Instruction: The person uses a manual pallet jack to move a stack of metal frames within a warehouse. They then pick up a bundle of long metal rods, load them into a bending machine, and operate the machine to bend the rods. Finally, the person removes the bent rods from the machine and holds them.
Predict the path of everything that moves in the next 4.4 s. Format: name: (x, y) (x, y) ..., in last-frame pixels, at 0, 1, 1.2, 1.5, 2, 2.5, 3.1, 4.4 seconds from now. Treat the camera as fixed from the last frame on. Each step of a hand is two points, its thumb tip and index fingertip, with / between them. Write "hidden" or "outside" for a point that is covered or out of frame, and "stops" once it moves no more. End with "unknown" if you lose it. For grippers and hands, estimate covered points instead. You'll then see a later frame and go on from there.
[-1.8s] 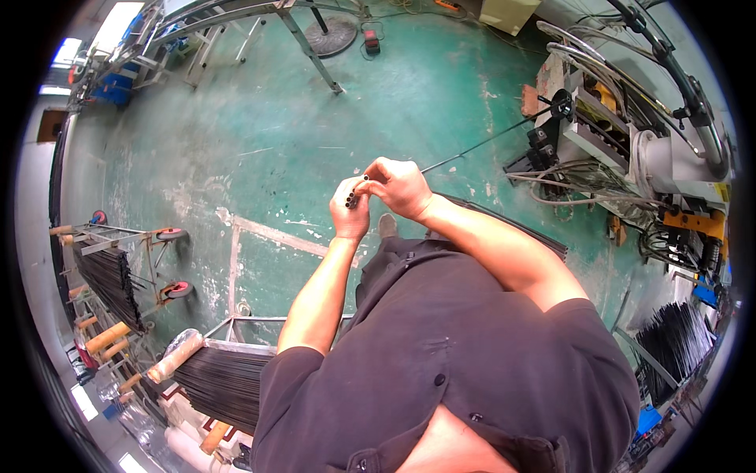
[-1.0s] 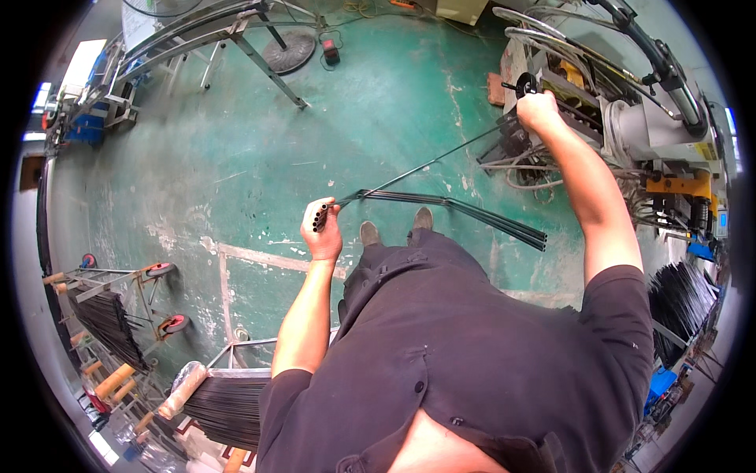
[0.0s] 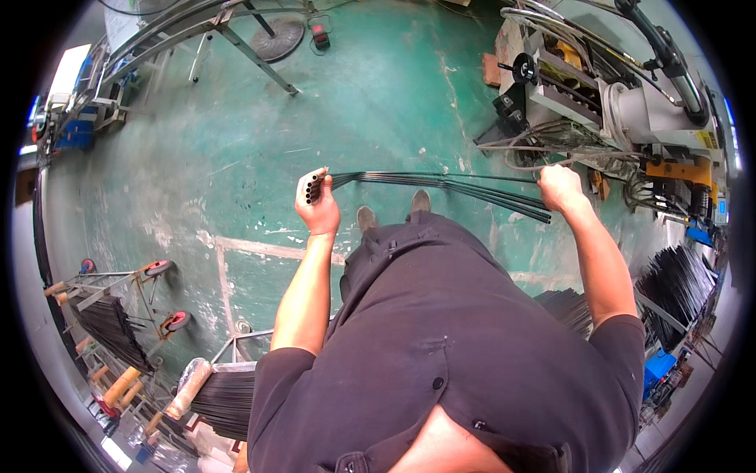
left hand: (328, 178)/(324, 172) (322, 176)/(320, 171) (323, 172)/(320, 168) (315, 173)/(312, 170) (300, 167)/(294, 161) (302, 182)/(286, 167) (313, 186)/(294, 177) (304, 182)/(294, 173)
right hand: (551, 188)/(551, 187) (532, 196)/(539, 199) (531, 196)/(539, 198) (535, 206)/(546, 181) (516, 185)/(520, 181) (515, 188)/(524, 180) (525, 193)/(528, 187) (520, 192)/(524, 187)

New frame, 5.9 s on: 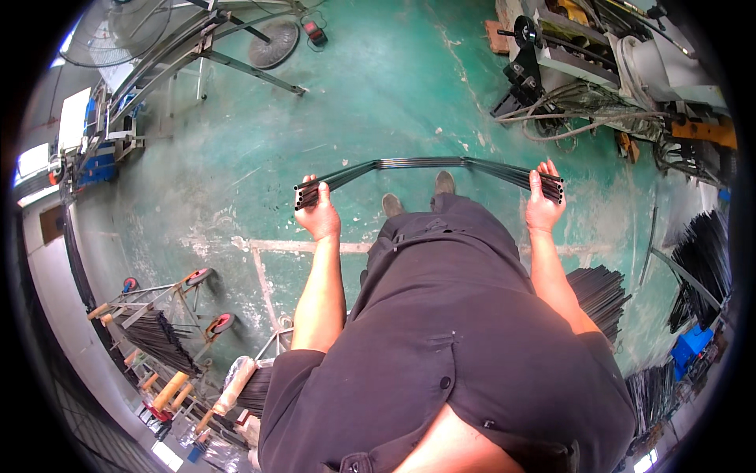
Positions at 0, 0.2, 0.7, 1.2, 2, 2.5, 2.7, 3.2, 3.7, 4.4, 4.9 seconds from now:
bundle of bent black metal rods: (421, 162) (421, 164) (417, 165) (422, 164) (420, 163) (422, 162) (421, 162) (423, 160) (425, 155) (440, 145) (442, 143)
left hand: (323, 184)/(308, 176) (332, 186)/(314, 178) (333, 184)/(321, 180) (331, 182)/(322, 176) (329, 181)/(322, 176) (328, 180)/(320, 174) (326, 179)/(322, 174) (328, 175)/(324, 170) (321, 178)/(308, 170) (292, 182)/(278, 175) (277, 189)/(265, 184)
right hand: (534, 173)/(549, 162) (539, 174)/(552, 165) (549, 177)/(552, 176) (552, 177)/(555, 176) (548, 174)/(553, 172) (543, 175)/(551, 170) (543, 174)/(549, 171) (545, 175)/(550, 172) (528, 176)/(544, 169) (496, 178)/(535, 166) (482, 178)/(524, 164)

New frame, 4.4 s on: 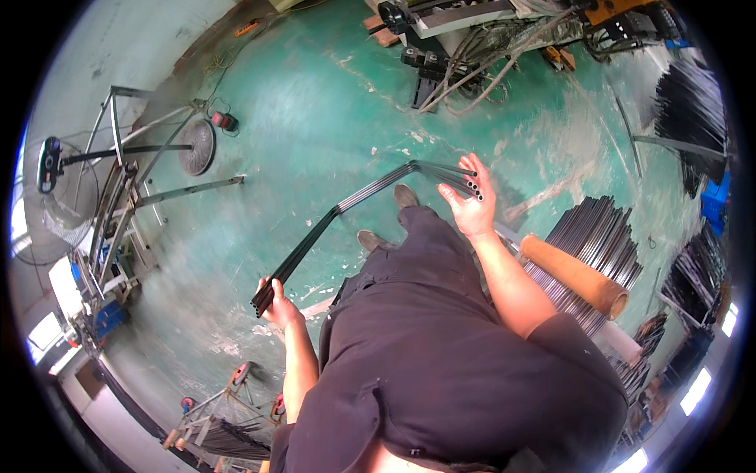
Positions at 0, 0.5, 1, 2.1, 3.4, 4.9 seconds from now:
bundle of bent black metal rods: (374, 187) (378, 181) (378, 181) (368, 207) stops
left hand: (274, 281)/(261, 280) (267, 292)/(255, 291) (267, 293)/(257, 293) (301, 277)/(285, 278) (293, 259)/(282, 255) (282, 254)/(270, 250)
right hand: (441, 189)/(472, 155) (426, 199)/(460, 161) (426, 199)/(458, 161) (469, 174)/(486, 146) (464, 155)/(477, 136) (455, 142)/(462, 130)

